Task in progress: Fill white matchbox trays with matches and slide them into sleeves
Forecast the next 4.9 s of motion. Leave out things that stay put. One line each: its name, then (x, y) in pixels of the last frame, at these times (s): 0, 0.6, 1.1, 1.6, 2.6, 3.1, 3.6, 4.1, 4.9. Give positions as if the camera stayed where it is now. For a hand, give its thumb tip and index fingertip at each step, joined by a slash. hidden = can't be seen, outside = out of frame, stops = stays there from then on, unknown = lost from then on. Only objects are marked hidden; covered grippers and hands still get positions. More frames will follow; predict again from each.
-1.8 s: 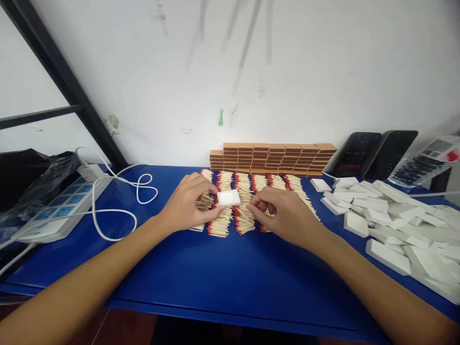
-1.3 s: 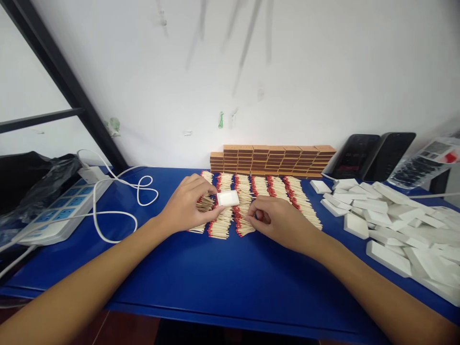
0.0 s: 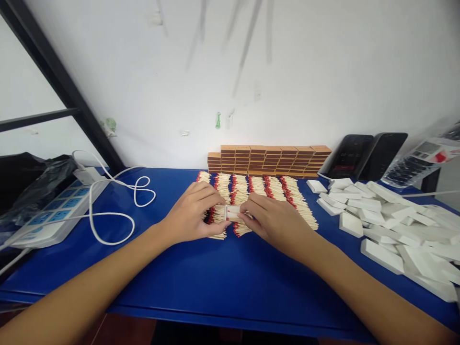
white matchbox tray: (234, 213) (227, 202) (229, 204) (229, 202) (229, 205) (231, 208) (236, 218) stops
red-tipped match: hidden hidden hidden (247, 233) (246, 241) (243, 228) (237, 219) hidden hidden
left hand: (230, 221)/(227, 207) (223, 209)/(219, 198) (223, 211)/(220, 201) (224, 210)/(220, 200) (224, 213)/(220, 202) (226, 216)/(223, 204) (233, 229)/(231, 213) (233, 232)/(228, 214) (233, 230)/(234, 211)
right hand: (241, 214)/(246, 216) (251, 224)/(254, 227) (252, 223)/(254, 228) (258, 232)/(260, 235) (260, 240)/(260, 244) (251, 231)/(256, 235) (248, 220)/(249, 224) (248, 221)/(250, 225) (243, 227)/(238, 216)

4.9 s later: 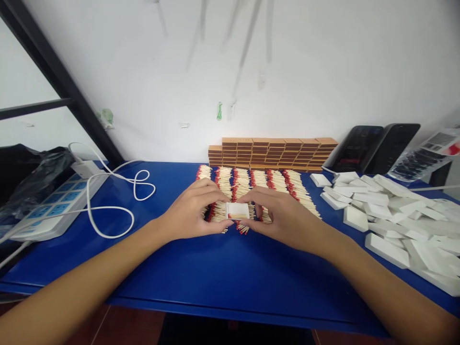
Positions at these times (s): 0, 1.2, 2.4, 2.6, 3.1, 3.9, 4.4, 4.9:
white matchbox tray: (238, 210) (229, 200) (237, 214) (235, 206) (228, 195) (229, 199) (228, 198) (237, 209)
left hand: (234, 223)/(234, 205) (226, 209)/(224, 196) (235, 224)/(233, 210) (233, 217)/(231, 202) (224, 206)/(222, 192) (227, 208)/(224, 195) (227, 208)/(224, 195) (234, 222)/(233, 205)
right hand: (243, 221)/(238, 209) (256, 224)/(255, 227) (248, 213)/(247, 215) (247, 207)/(245, 210) (255, 223)/(251, 223) (255, 221)/(255, 223) (254, 214)/(258, 217) (249, 208)/(249, 211)

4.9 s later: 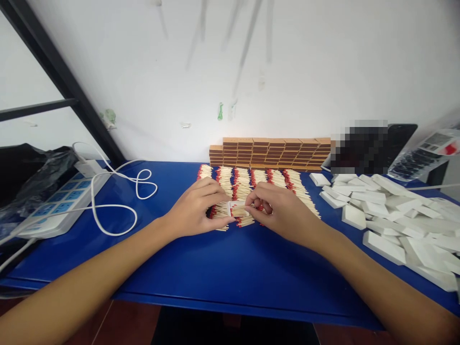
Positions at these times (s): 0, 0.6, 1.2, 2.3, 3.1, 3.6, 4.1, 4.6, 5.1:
white matchbox tray: (238, 208) (236, 203) (230, 195) (229, 198) (235, 205) (237, 208) (229, 196) stops
red-tipped match: hidden hidden (244, 226) (245, 230) (240, 209) (238, 209) hidden hidden hidden
left hand: (235, 221)/(234, 205) (233, 216)/(231, 199) (227, 207)/(225, 192) (228, 207)/(226, 194) (232, 216)/(230, 201) (236, 220)/(235, 205) (226, 205)/(225, 192) (228, 208)/(226, 194) (228, 209)/(226, 195)
right hand: (250, 207)/(250, 210) (252, 202)/(251, 205) (256, 222)/(255, 226) (258, 228)/(257, 231) (250, 208)/(252, 213) (247, 209)/(247, 212) (253, 224)/(250, 228) (254, 226)/(254, 231) (254, 229)/(253, 233)

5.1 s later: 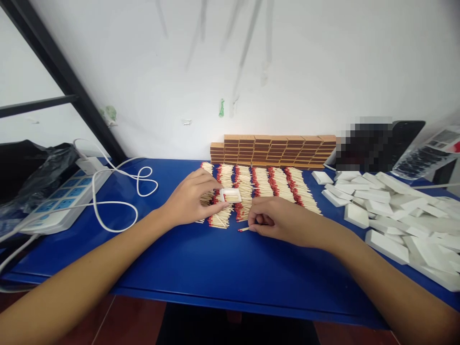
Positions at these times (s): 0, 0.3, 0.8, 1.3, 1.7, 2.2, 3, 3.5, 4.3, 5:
white matchbox tray: (231, 196) (232, 195) (237, 204) (229, 192) (230, 194) (235, 202) (233, 196) stops
red-tipped match: (244, 229) (246, 216) (239, 207) hidden hidden hidden hidden hidden hidden hidden
left hand: (228, 206)/(227, 192) (229, 207)/(227, 193) (236, 216)/(236, 200) (228, 202)/(226, 188) (230, 204)/(227, 190) (234, 213)/(231, 198) (231, 207)/(229, 192) stops
right hand: (255, 226)/(253, 231) (252, 216)/(255, 220) (245, 207)/(245, 209) (256, 216)/(254, 221) (257, 219)/(256, 224) (252, 208)/(254, 211) (253, 210)/(253, 216) (257, 224)/(257, 229) (259, 223)/(256, 227) (257, 228)/(259, 229)

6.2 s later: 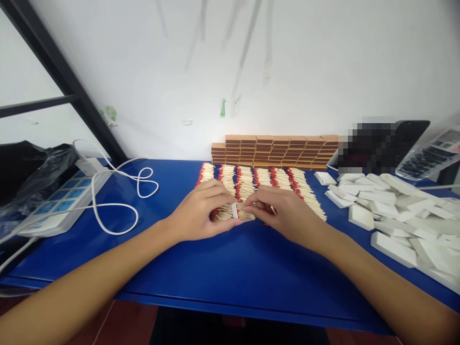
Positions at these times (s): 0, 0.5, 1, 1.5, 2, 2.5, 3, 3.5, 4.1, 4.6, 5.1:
white matchbox tray: (241, 210) (233, 189) (234, 193) (235, 198) (240, 201) (243, 205) (236, 190) (235, 193) stops
red-tipped match: hidden hidden (249, 224) (250, 231) (244, 201) (245, 204) hidden hidden hidden hidden hidden
left hand: (243, 222)/(242, 205) (232, 199)/(228, 186) (232, 204)/(230, 189) (234, 207)/(231, 193) (237, 213)/(236, 195) (242, 220)/(244, 201) (234, 201)/(230, 186) (234, 205)/(231, 189) stops
right hand: (248, 208)/(247, 210) (257, 218)/(256, 222) (257, 221)/(260, 226) (258, 226)/(261, 231) (254, 200)/(258, 203) (251, 205)/(252, 206) (254, 219)/(255, 223) (255, 216)/(256, 219) (260, 212)/(261, 210) (262, 213)/(264, 218) (266, 224)/(266, 227)

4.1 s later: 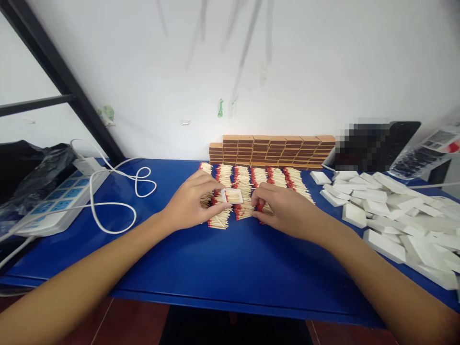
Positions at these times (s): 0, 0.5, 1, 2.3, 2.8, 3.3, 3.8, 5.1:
red-tipped match: hidden hidden (246, 221) (242, 225) (243, 227) (239, 205) hidden hidden
left hand: (232, 207)/(229, 192) (231, 206)/(229, 191) (230, 206)/(228, 191) (230, 207)/(228, 192) (230, 208)/(230, 192) (235, 215)/(237, 198) (234, 208)/(231, 192) (231, 205)/(229, 190)
right hand: (256, 212)/(257, 210) (258, 212)/(259, 217) (262, 223)/(261, 226) (254, 226)/(255, 229) (252, 227)/(254, 231) (247, 205)/(249, 209) (250, 201)/(251, 207) (248, 219)/(252, 220)

